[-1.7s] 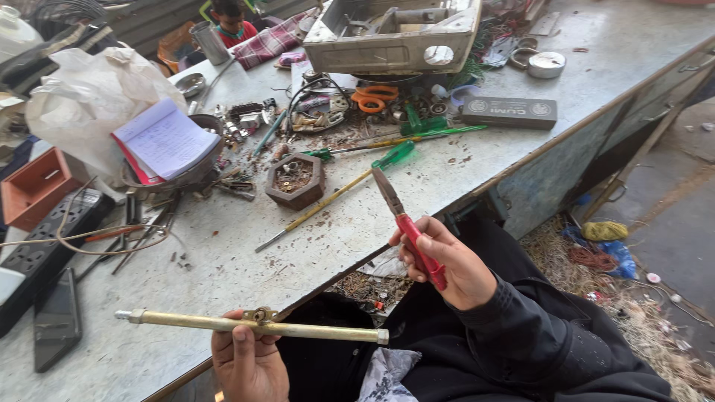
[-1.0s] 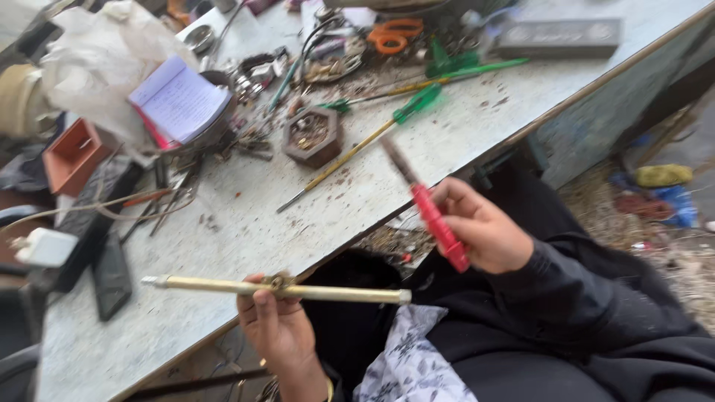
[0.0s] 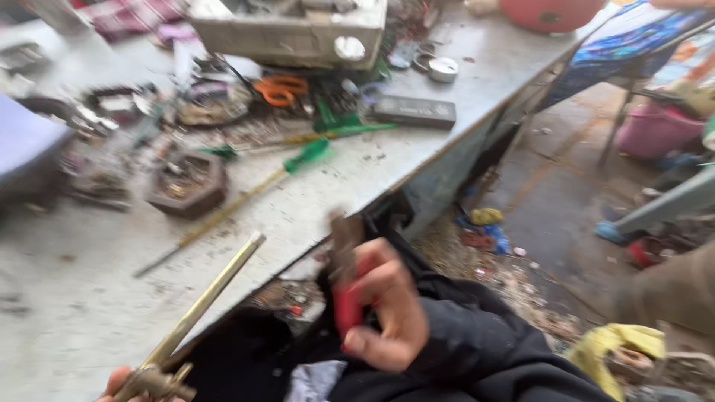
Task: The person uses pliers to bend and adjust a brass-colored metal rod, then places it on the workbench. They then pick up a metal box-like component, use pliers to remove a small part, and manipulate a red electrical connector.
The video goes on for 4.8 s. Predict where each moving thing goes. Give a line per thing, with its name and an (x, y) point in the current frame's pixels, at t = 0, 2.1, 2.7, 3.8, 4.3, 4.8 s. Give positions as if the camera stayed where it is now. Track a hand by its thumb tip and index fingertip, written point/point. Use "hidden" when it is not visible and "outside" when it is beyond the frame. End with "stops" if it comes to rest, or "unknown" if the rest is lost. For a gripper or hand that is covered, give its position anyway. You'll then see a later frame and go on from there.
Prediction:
brass rod with valve: (151, 369) outside outside (159, 261) (156, 280) (178, 259)
red-handled pliers: (346, 285) hidden (445, 164) (361, 247) (342, 267) (327, 295)
left hand: (141, 375)/(135, 374) outside outside (156, 293)/(144, 301) (168, 293)/(151, 305) (182, 281)/(165, 283)
right hand: (348, 340)/(356, 290) (436, 193)/(435, 186) (463, 201)/(447, 189) (363, 252)/(376, 252) (338, 282)/(345, 265) (337, 297)/(336, 295)

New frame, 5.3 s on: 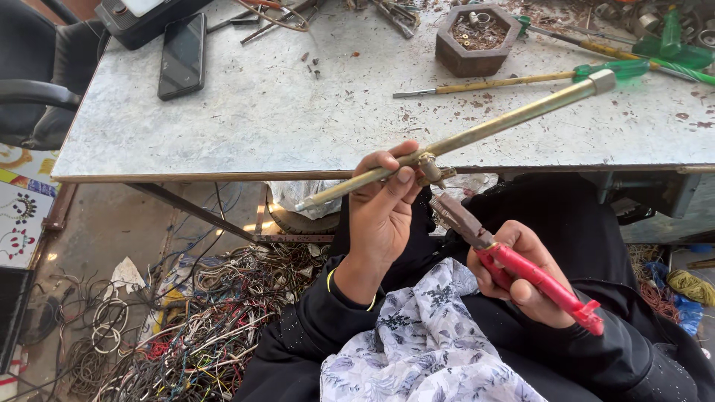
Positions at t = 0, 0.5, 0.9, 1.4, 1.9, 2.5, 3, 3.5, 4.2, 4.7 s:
brass rod with valve: (422, 155) (438, 170) (434, 176) (437, 198) (520, 175) (479, 158) (484, 171) (493, 179) (473, 147) (461, 155)
red-handled pliers: (499, 255) (506, 242) (495, 246) (492, 273) (560, 262) (540, 249) (520, 241) (521, 239) (505, 222) (503, 219)
left hand: (402, 175)/(393, 167) (423, 200)/(409, 204) (420, 210)/(404, 214) (421, 229)/(404, 232) (364, 206)/(400, 176) (437, 204)/(441, 191) (433, 202)/(430, 183) (438, 207)/(431, 184) (421, 182)/(419, 175) (414, 188)/(407, 178)
right hand: (530, 288)/(502, 255) (534, 272)/(496, 242) (562, 249)/(488, 246) (547, 332)/(470, 263) (599, 331)/(545, 256) (575, 304)/(516, 231) (558, 294)/(501, 224) (562, 282)/(492, 216) (559, 274)/(490, 207) (547, 260)/(490, 218)

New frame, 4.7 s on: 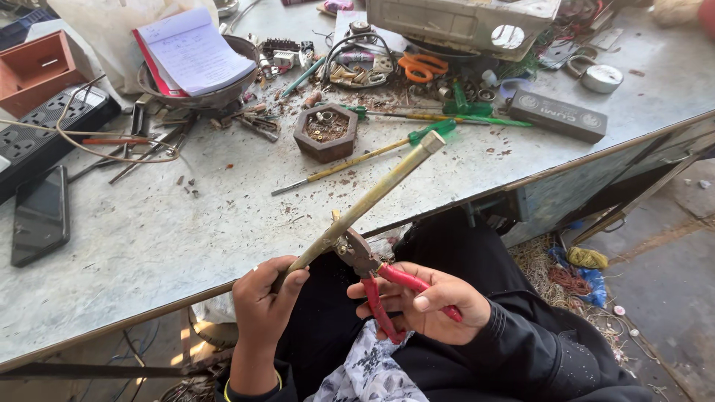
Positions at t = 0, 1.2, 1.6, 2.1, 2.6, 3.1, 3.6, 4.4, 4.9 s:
brass rod with valve: (337, 229) (349, 272) (353, 270) (378, 260) (628, 117) (593, 117) (508, 97) (551, 119) (397, 233)
red-handled pliers: (381, 277) (380, 311) (376, 313) (397, 303) (595, 183) (565, 183) (555, 180) (536, 188) (423, 281)
left hand: (304, 272)/(298, 263) (320, 290)/(304, 281) (320, 288)/(304, 285) (326, 276)/(307, 256) outside (388, 365)/(395, 369) (533, 382)/(551, 364) (307, 322)/(324, 294) (338, 281)/(307, 242)
right hand: (421, 302)/(374, 278) (398, 349)/(359, 327) (395, 348)/(359, 331) (417, 343)/(379, 317) (578, 237)/(550, 195) (554, 225)/(530, 196) (558, 215)/(534, 193) (534, 234)/(502, 206) (453, 323)/(405, 306)

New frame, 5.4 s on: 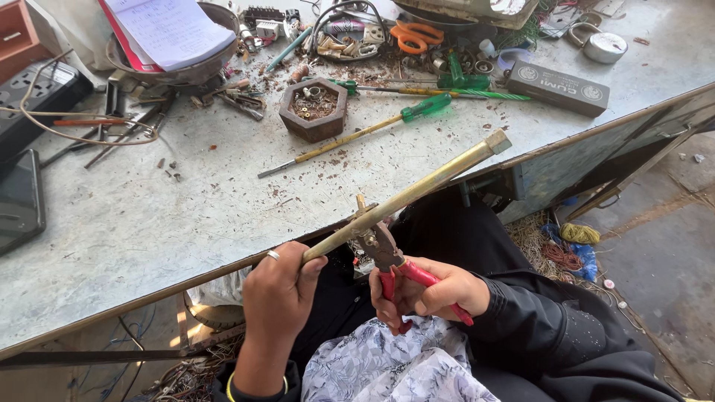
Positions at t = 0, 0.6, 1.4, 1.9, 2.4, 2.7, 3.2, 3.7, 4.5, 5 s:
brass rod with valve: (366, 220) (373, 216) (364, 221) (361, 222) (359, 226) (324, 183) (323, 200) (335, 236) (347, 237) (345, 205)
red-handled pliers: (398, 270) (405, 275) (397, 278) (390, 280) (399, 284) (410, 274) (398, 288) (398, 301) (394, 279) (405, 258)
left hand: (324, 255)/(306, 261) (333, 252)/(319, 263) (328, 258)/(309, 266) (322, 259)/(300, 257) (316, 260)/(296, 257) (282, 245)/(285, 252) (282, 245)/(295, 266) (290, 263)/(284, 273) (309, 273)/(290, 268) (329, 256)/(338, 277)
right hand: (426, 312)/(382, 301) (431, 318)/(380, 295) (443, 322)/(358, 287) (421, 321)/(354, 284) (437, 321)/(367, 292) (445, 318)/(384, 283) (440, 328)/(372, 292) (443, 329)/(369, 301) (430, 316)/(364, 294) (408, 298)/(385, 275)

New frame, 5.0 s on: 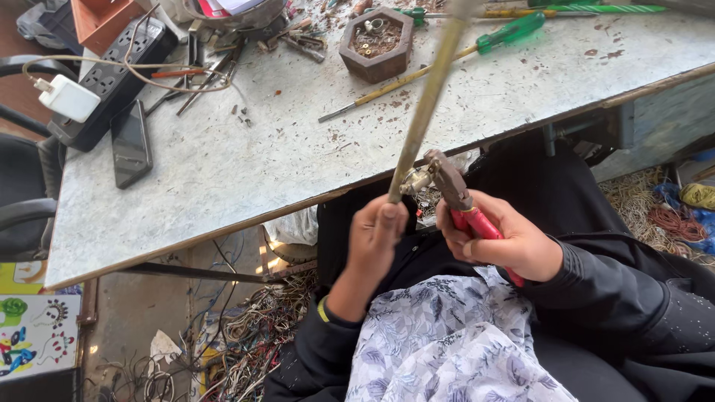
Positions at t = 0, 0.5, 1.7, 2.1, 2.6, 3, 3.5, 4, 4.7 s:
brass rod with valve: (409, 154) (412, 162) (433, 168) (420, 221) (414, 163) (393, 150) (386, 149) (357, 161) (353, 193)
red-handled pliers: (469, 212) (469, 209) (497, 186) (465, 221) (458, 200) (449, 201) (449, 207) (458, 225) (461, 243)
left hand: (389, 206)/(400, 227) (403, 206)/(425, 242) (450, 268)/(406, 186) (409, 206)/(401, 174) (401, 203)/(402, 190) (390, 203)/(387, 186) (383, 202)/(394, 186) (349, 208)/(376, 210) (333, 219)/(376, 231)
right hand: (469, 254)/(446, 228) (466, 214)/(452, 189) (495, 194)/(483, 161) (464, 252)/(436, 214) (485, 208)/(421, 212) (488, 211)/(413, 196) (480, 209)/(415, 191) (453, 265)/(449, 198) (448, 281)/(444, 205)

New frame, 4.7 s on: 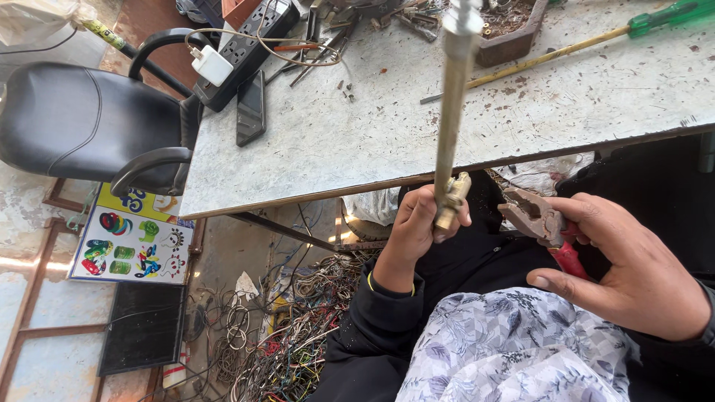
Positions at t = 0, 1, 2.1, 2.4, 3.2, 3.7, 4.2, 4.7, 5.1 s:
brass rod with valve: (445, 173) (460, 190) (421, 157) (417, 152) (415, 144) (422, 145) (421, 142) (435, 146) (476, 164)
red-handled pliers: (560, 243) (552, 248) (548, 243) (552, 242) (548, 249) (547, 252) (540, 249) (535, 255) (545, 260)
left hand: (420, 196)/(462, 215) (428, 205)/(466, 230) (410, 180)/(431, 220) (409, 175)/(423, 218) (414, 168)/(416, 213) (418, 170)/(420, 216) (416, 168)/(431, 211) (420, 175)/(441, 211) (459, 193)/(482, 198)
right hand: (536, 282)/(546, 200) (533, 289)/(525, 217) (561, 269)/(539, 210) (556, 273)/(537, 208) (549, 281)/(532, 213) (545, 284)/(526, 212) (541, 278)/(521, 210) (538, 291)/(510, 217) (550, 296)/(499, 236)

